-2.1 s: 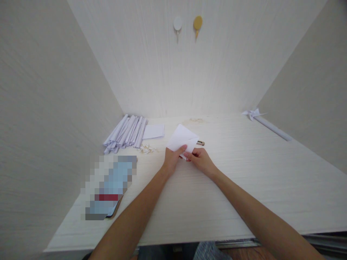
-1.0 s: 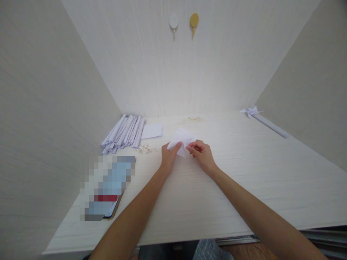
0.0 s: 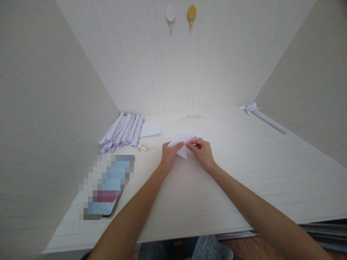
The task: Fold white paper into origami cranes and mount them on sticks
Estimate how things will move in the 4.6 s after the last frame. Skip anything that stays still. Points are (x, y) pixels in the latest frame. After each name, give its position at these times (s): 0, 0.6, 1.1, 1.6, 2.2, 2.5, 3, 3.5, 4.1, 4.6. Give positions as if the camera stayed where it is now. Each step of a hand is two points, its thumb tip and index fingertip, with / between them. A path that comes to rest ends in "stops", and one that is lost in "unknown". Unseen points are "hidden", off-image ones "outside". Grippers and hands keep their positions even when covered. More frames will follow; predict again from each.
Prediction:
white paper square folded into a pinwheel: (183, 141) (185, 139) (186, 140) (185, 145) (186, 150) (184, 146) (180, 142) stops
left hand: (184, 143)/(183, 143) (184, 142)/(182, 142) (186, 143)/(186, 143) (184, 143)/(186, 144) (187, 151)/(184, 152) (184, 146)/(182, 146) (181, 142)/(179, 140) (183, 144)/(181, 144) stops
right hand: (186, 144)/(187, 146) (185, 146)/(194, 135) (188, 143)/(197, 135) (187, 147)/(195, 134) (188, 151)/(192, 133) (192, 143)/(197, 128) (186, 152)/(187, 148) (185, 145)/(189, 147) stops

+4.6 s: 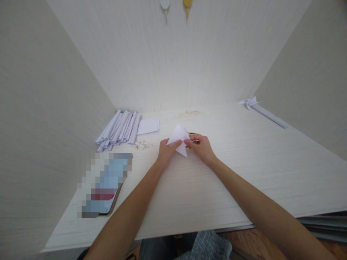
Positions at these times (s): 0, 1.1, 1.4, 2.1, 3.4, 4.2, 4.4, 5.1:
white paper square folded into a pinwheel: (179, 138) (185, 145) (185, 151) (180, 142) (181, 139) stops
left hand: (182, 141)/(180, 142) (185, 145)/(186, 143) (185, 152)/(185, 149) (178, 140)/(177, 139) (180, 140)/(180, 144) stops
right hand: (184, 141)/(187, 144) (187, 145)/(192, 131) (187, 151)/(187, 133) (189, 143)/(190, 140) (182, 140)/(183, 146) stops

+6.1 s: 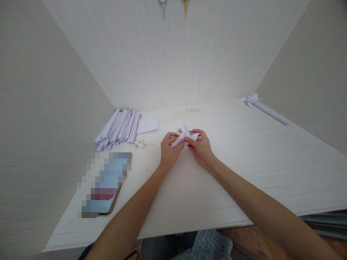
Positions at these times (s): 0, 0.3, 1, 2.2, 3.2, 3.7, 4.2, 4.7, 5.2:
white paper square folded into a pinwheel: (184, 136) (186, 143) (187, 150) (182, 140) (181, 140) (180, 138) stops
left hand: (183, 140)/(185, 142) (185, 141)/(186, 142) (186, 149)/(182, 140) (178, 139)/(169, 134) (178, 140)/(172, 135) (179, 140)/(173, 135) (182, 141)/(176, 136) stops
right hand: (185, 138)/(194, 132) (187, 139)/(194, 129) (186, 150)/(188, 131) (191, 135)/(192, 126) (186, 149)/(185, 146) (183, 140)/(185, 142) stops

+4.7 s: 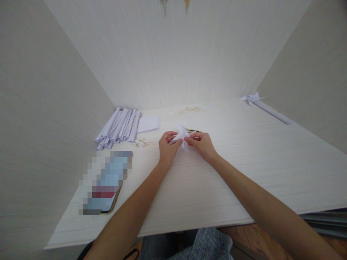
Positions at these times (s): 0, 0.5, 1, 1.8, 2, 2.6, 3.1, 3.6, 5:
white paper square folded into a pinwheel: (182, 137) (182, 136) (184, 139) (184, 135) (183, 136) (169, 154) (177, 161) (176, 155) (181, 133)
left hand: (183, 140)/(177, 135) (184, 140)/(176, 133) (185, 141)/(178, 134) (181, 137)/(173, 131) (179, 139)/(176, 132) (164, 157)/(172, 146) (170, 163)/(181, 151) (173, 158)/(179, 146) (180, 136)/(175, 132)
right hand: (183, 138)/(188, 141) (183, 138)/(188, 141) (185, 140)/(190, 130) (186, 136)/(192, 127) (200, 126)/(198, 129) (155, 141)/(154, 141) (153, 142)/(152, 142) (159, 133)/(162, 132) (185, 138)/(183, 141)

